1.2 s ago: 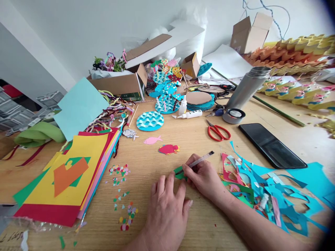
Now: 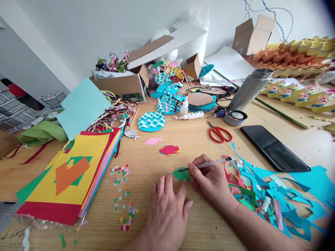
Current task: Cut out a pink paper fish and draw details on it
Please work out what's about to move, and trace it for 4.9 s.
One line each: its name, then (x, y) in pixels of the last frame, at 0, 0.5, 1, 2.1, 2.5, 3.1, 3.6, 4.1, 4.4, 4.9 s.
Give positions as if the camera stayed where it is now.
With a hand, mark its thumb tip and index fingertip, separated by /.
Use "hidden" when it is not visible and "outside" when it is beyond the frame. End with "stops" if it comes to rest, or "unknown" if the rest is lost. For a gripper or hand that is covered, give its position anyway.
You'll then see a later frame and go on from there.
slim metal craft knife: (206, 165) (200, 164) (204, 164) (202, 171) (201, 169) stops
left hand: (187, 199)/(186, 182) (189, 201)/(186, 183) (191, 200)/(186, 181) (187, 198)/(184, 176) (188, 197)/(185, 176) (187, 196)/(184, 176) (186, 196)/(185, 175) (185, 192)/(186, 175) stops

